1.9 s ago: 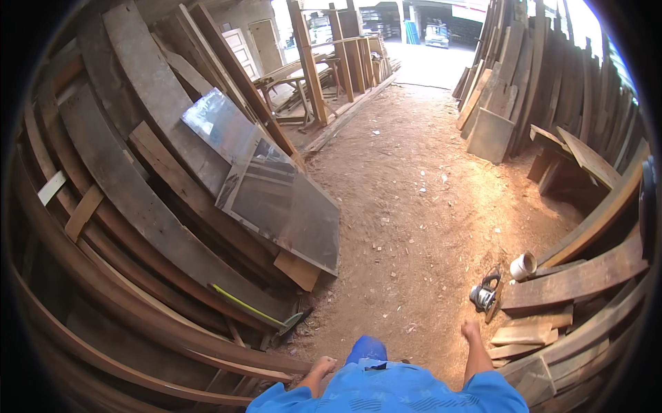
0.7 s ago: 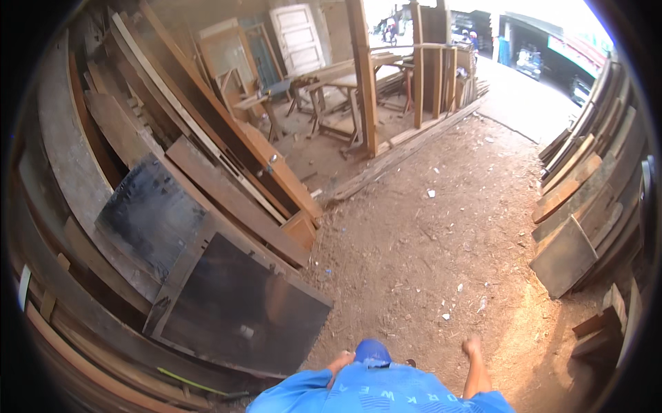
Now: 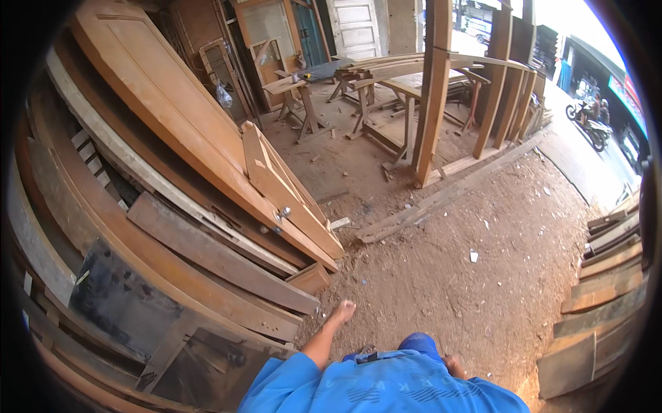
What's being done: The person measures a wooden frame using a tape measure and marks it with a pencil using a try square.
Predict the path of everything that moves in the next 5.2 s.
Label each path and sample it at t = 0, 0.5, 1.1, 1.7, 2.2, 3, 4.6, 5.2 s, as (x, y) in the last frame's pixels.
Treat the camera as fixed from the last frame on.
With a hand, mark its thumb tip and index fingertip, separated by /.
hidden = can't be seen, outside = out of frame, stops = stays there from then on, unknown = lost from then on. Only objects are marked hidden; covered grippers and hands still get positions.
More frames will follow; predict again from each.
yellow and black tape measure: (306, 76) (306, 76) (306, 76) (306, 76) (306, 76) hidden (395, 202) (397, 311)
left hand: (355, 305)/(353, 308) (360, 272)/(358, 280) (355, 221)/(353, 226) (317, 155)/(318, 158) (337, 170)/(337, 173) (332, 147)/(330, 148) (396, 212)/(398, 223) (399, 321)/(393, 324)
right hand: (440, 359)/(442, 362) (446, 258)/(449, 257) (391, 159)/(390, 165) (350, 133)/(350, 133) (316, 90)/(321, 87) (318, 93)/(323, 91) (394, 211)/(391, 215) (395, 314)/(390, 323)

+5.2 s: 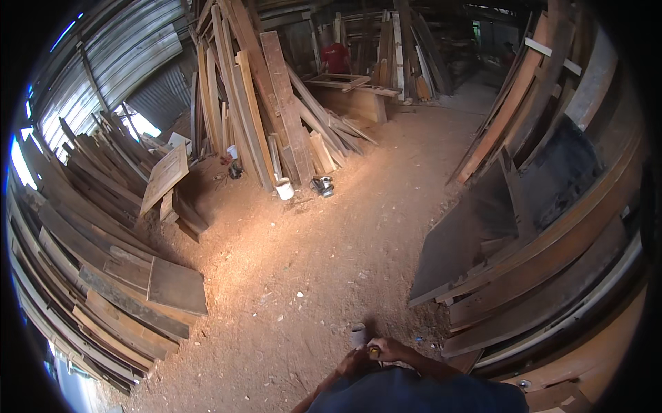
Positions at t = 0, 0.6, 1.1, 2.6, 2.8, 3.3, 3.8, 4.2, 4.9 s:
yellow and black tape measure: (373, 352) hidden hidden hidden hidden hidden (408, 86) (398, 82) (384, 73)
left hand: (366, 350)/(371, 348) (358, 214)/(357, 213) (374, 192)/(373, 196) (404, 103)/(402, 104) (406, 101)/(403, 102) (398, 102)/(392, 106) (397, 103)/(391, 108) (396, 90)/(395, 94) (361, 91)/(356, 92)
right hand: (372, 358)/(374, 349) (438, 290)/(441, 298) (421, 174)/(426, 177) (429, 122)/(432, 125) (433, 116)/(435, 118) (418, 96)/(420, 98) (408, 91)/(409, 93) (399, 88)/(397, 90) (384, 82)/(384, 82)

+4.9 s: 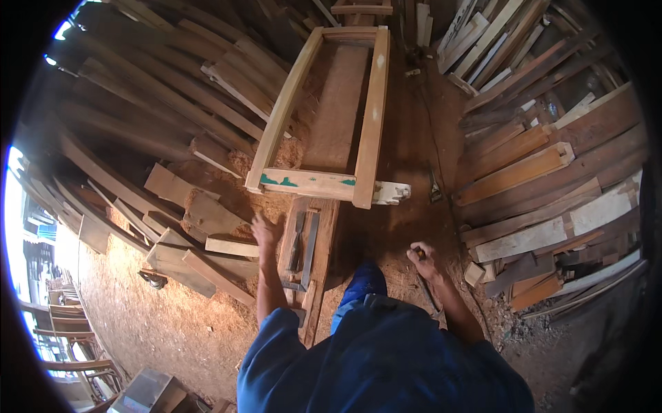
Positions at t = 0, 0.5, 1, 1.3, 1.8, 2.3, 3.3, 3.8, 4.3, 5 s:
yellow and black tape measure: (420, 253) (383, 196) (386, 186) (355, 202) (362, 183) (361, 187) (395, 196) (395, 199) (389, 183) (379, 154)
dark pencil: hidden hidden hidden hidden hidden hidden (380, 186) (381, 188) (373, 171) hidden
left hand: (281, 216)/(258, 209) (264, 193)/(248, 189) (263, 185)/(251, 179) (348, 202)/(350, 203) (281, 182)/(281, 183) (268, 199)/(256, 194) (262, 199)/(251, 187) (263, 200)/(251, 189) (262, 201)/(247, 187) (279, 199)/(259, 175)
right hand: (406, 252)/(411, 244) (373, 194)/(381, 187) (378, 190)/(383, 176) (347, 204)/(352, 181) (356, 189)/(356, 178) (351, 187)/(352, 181) (389, 201)/(388, 189) (390, 205)/(389, 191) (383, 190)/(383, 180) (373, 160)/(382, 141)

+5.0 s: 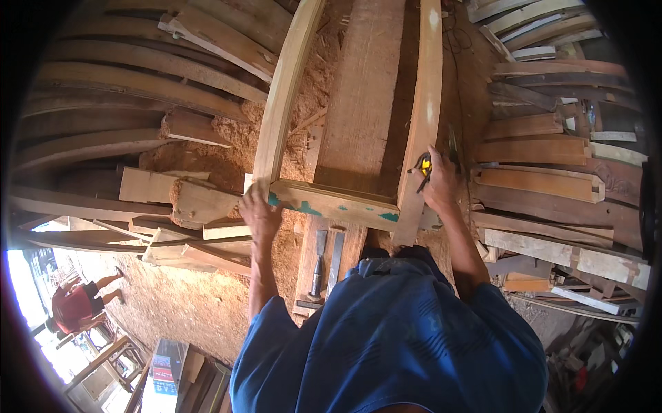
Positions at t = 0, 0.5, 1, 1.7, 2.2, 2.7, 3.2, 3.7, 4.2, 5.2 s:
yellow and black tape measure: (425, 165) (415, 161) (418, 163) hidden hidden (365, 224) (365, 224) (362, 221) (383, 183) (386, 185)
short wooden rail with green paint patches: (334, 205) (331, 207) (328, 205) (313, 204) (311, 205) (311, 206) (313, 206) (305, 204) (309, 205) (275, 231)
long wooden frame: (356, 93) (354, 91) (352, 90) (346, 81) (347, 84) (344, 85) (346, 83) (346, 85) (343, 96) (347, 95)
left hand: (289, 206)/(260, 180) (357, 223)/(360, 195) (344, 213)/(336, 178) (267, 200)/(256, 189) (259, 196)/(250, 187) (256, 196)/(248, 186) (264, 198)/(246, 185) (244, 192)/(240, 185) (335, 225)/(336, 186) (298, 225)/(300, 206)
right hand: (416, 172)/(430, 147) (406, 171)/(429, 140) (414, 171)/(429, 146) (372, 220)/(366, 203) (369, 225)/(363, 206) (373, 228)/(367, 209) (375, 228)/(368, 211) (363, 229)/(361, 207) (376, 199)/(383, 174) (392, 190)/(393, 172)

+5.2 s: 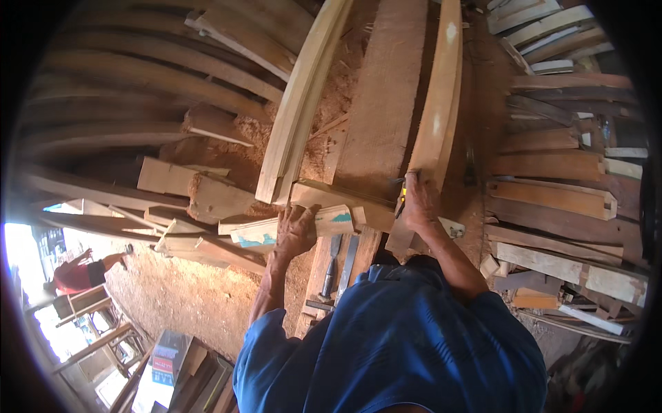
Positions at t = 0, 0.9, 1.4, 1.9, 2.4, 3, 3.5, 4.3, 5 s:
yellow and black tape measure: (404, 191) (362, 176) stops
dark pencil: hidden (404, 196) (379, 232) (358, 262) (357, 256) (386, 265) (353, 262) hidden hidden
short wooden rail with green paint patches: (293, 227) (333, 298) (346, 325) (361, 325) (357, 323) (350, 301) (346, 304) (350, 301) (350, 301)
metal try square: (346, 268) (346, 268) (346, 268) (346, 268) (357, 258) (380, 260) (334, 262) (342, 262) (319, 200)
long wooden frame: (372, 100) (384, 117) (363, 147) stops
left hand: (316, 224)/(319, 205) (334, 286)/(323, 271) (347, 314)/(329, 308) (375, 321)/(346, 314) (359, 320)/(335, 312) (365, 286)/(347, 274) (363, 286)/(347, 278) (380, 290)/(362, 274) (364, 281)/(365, 262)
right hand: (410, 197)/(412, 179) (406, 183)/(410, 170) (362, 267)/(351, 243) (361, 272)/(368, 269) (354, 268)/(360, 270) (382, 271)/(384, 269) (349, 271)/(356, 267) (370, 270)/(377, 269) (359, 181)/(365, 170)

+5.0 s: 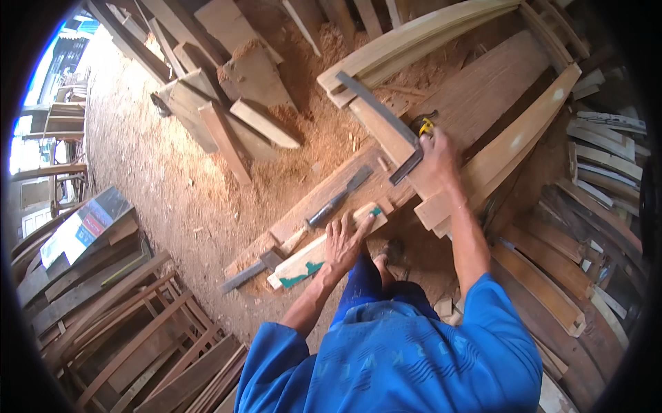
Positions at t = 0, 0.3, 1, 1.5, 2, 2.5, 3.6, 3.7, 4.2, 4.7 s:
yellow and black tape measure: (425, 127) (428, 132) (444, 120) (460, 120) (445, 197) (405, 259) (393, 264) (393, 268) (395, 260) (438, 204)
dark pencil: hidden (439, 108) (455, 101) (467, 96) (439, 165) (396, 244) (386, 250) (385, 250) (381, 247) hidden
short wooden rail with green paint patches: (329, 248) (329, 249) (330, 242) (347, 229) (356, 224) stops
left hand: (356, 236)/(373, 216) (359, 241)/(368, 219) (354, 234)/(361, 211) (371, 222)/(376, 198) (407, 229)/(394, 206) (410, 268)/(406, 250) (395, 265)/(392, 253) (400, 274)/(394, 257) (391, 264)/(387, 248) (308, 253)/(308, 252)
right hand: (423, 135)/(432, 131) (431, 124)/(446, 106) (432, 130)/(444, 108) (458, 109)/(455, 104) (451, 213)/(438, 173) (403, 262)/(399, 248) (395, 276)/(391, 242) (396, 284)/(391, 253) (391, 279)/(392, 246) (439, 218)/(421, 197)

